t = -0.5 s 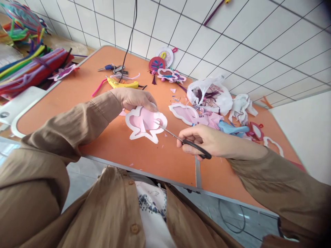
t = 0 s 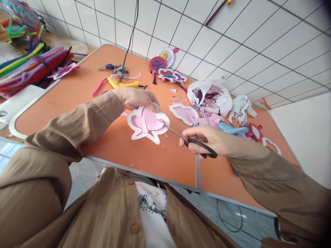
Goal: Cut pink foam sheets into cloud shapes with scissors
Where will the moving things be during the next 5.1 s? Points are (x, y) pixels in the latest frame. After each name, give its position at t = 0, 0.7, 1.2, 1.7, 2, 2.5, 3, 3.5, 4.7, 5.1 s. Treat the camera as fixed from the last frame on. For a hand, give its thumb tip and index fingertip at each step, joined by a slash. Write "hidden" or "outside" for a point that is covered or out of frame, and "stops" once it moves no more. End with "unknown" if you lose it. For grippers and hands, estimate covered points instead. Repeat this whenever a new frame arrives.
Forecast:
pink foam cloud with white border: (147, 122) (149, 119) (150, 119) (149, 120) (150, 122) (151, 122) (148, 117) (140, 103) (159, 110) (163, 103)
black-handled scissors: (188, 140) (180, 136) (178, 136) (178, 137) (177, 136) (173, 134) (171, 141) (167, 130) (168, 134) (168, 134)
left hand: (161, 113)/(155, 115) (160, 107)/(156, 110) (161, 108)/(157, 110) (159, 109)/(157, 111) (160, 110)/(157, 111) (160, 110)/(157, 111) (156, 104)/(154, 105) (149, 90)/(143, 95) (168, 108)/(163, 110) (160, 102)/(158, 100)
right hand: (180, 154)/(186, 150) (172, 141)/(174, 144) (171, 144)/(172, 144) (176, 139)/(170, 144) (175, 137)/(170, 143) (165, 139)/(169, 142) (168, 150)/(167, 143) (168, 135)/(173, 139) (166, 105)/(163, 110) (170, 105)/(167, 111)

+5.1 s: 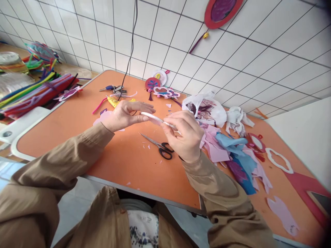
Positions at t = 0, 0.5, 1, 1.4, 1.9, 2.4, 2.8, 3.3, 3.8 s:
pink foam cloud with white border: (157, 119) (152, 129) (151, 133) (153, 135) (157, 128) (158, 128) (157, 126) (156, 127) (153, 135)
left hand: (153, 119)/(153, 116) (154, 118)/(139, 123) (154, 124)/(140, 126) (156, 118)/(141, 128) (151, 114)/(150, 119) (153, 120)/(147, 125) (156, 119)/(143, 124) (155, 121)/(142, 125) (152, 112)/(141, 124)
right hand: (163, 121)/(161, 126) (160, 121)/(162, 123) (157, 123)/(156, 122) (157, 121)/(161, 125) (164, 115)/(167, 119) (163, 114)/(167, 119) (164, 114)/(167, 119) (164, 117)/(163, 118) (158, 119)/(161, 124)

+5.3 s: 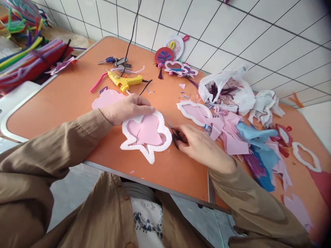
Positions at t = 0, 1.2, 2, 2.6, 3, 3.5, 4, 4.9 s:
pink foam cloud with white border: (147, 133) (142, 140) (145, 140) (146, 132) (140, 130) (142, 137) (146, 135) (149, 134)
black-handled scissors: (175, 134) (180, 156) (183, 159) (184, 162) (182, 163) (178, 164) (176, 163) (179, 159)
left hand: (154, 110)/(146, 118) (153, 121)/(144, 126) (155, 120)/(146, 126) (156, 111)/(148, 117) (151, 110)/(138, 114) (154, 116)/(144, 122) (154, 114)/(147, 120) (156, 114)/(150, 121)
right hand: (178, 139)/(172, 132) (190, 168)/(173, 166) (186, 160)/(174, 166) (190, 170)/(177, 171) (181, 171)/(177, 170) (178, 175)/(171, 170) (177, 171)/(169, 167) (182, 166)/(170, 164)

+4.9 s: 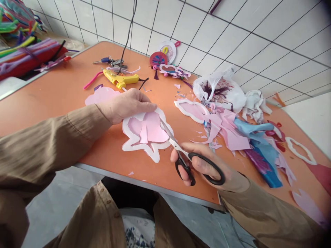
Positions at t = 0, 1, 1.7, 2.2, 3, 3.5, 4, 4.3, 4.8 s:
pink foam cloud with white border: (147, 131) (148, 131) (146, 131) (148, 130) (148, 133) (151, 133) (147, 138) (146, 139) (144, 140)
black-handled scissors: (184, 153) (186, 151) (184, 157) (190, 150) (187, 152) (186, 151) (189, 153) stops
left hand: (155, 108)/(148, 116) (155, 108)/(147, 116) (156, 109)/(147, 118) (157, 106)/(146, 116) (158, 109)/(149, 117) (157, 110)/(150, 116) (159, 115)/(149, 120) stops
right hand: (190, 158)/(173, 162) (193, 152)/(173, 160) (183, 159)/(174, 164) (196, 149)/(178, 160) (183, 155)/(178, 162) (187, 152)/(177, 161) (197, 159)/(180, 165) (192, 155)/(182, 163) (189, 156)/(182, 164)

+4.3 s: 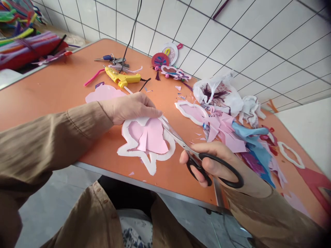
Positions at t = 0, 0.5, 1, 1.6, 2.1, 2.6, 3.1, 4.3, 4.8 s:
pink foam cloud with white border: (148, 139) (146, 140) (145, 142) (143, 146) (142, 146) (141, 148) (139, 150) (135, 154) (134, 155)
black-handled scissors: (193, 154) (193, 153) (196, 158) (195, 158) (196, 160) (198, 156) (200, 155) (194, 155) (194, 154)
left hand: (160, 117)/(149, 121) (160, 117)/(148, 120) (160, 117)/(149, 123) (162, 126)/(151, 128) (162, 126)/(150, 129) (162, 128)/(153, 134) (165, 136)/(151, 136) (162, 140)/(146, 141) (161, 143)/(147, 144)
right hand: (196, 156)/(183, 164) (194, 157)/(183, 165) (202, 173)/(185, 168) (203, 167)/(185, 168) (200, 173)/(185, 170) (197, 168)/(188, 167) (196, 179)/(191, 167) (193, 188)/(193, 170) (190, 183)/(194, 171)

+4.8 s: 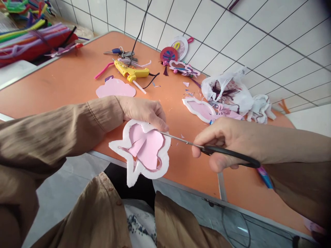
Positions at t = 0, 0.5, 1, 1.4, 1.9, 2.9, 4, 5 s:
pink foam cloud with white border: (144, 147) (155, 132) (160, 114) (163, 99) (170, 102) (175, 116) (172, 84) (173, 91)
black-handled scissors: (204, 147) (210, 133) (186, 121) (189, 121) (191, 121) (188, 81) (186, 117) (181, 117)
left hand: (170, 136)/(158, 136) (172, 113)/(160, 116) unknown
right hand: (200, 173)/(202, 164) (222, 160)/(196, 145) (175, 128)/(181, 123) (179, 125)/(179, 124) (183, 121)/(189, 120) (175, 95)/(174, 87) (176, 122)/(187, 129) (173, 122)/(184, 127)

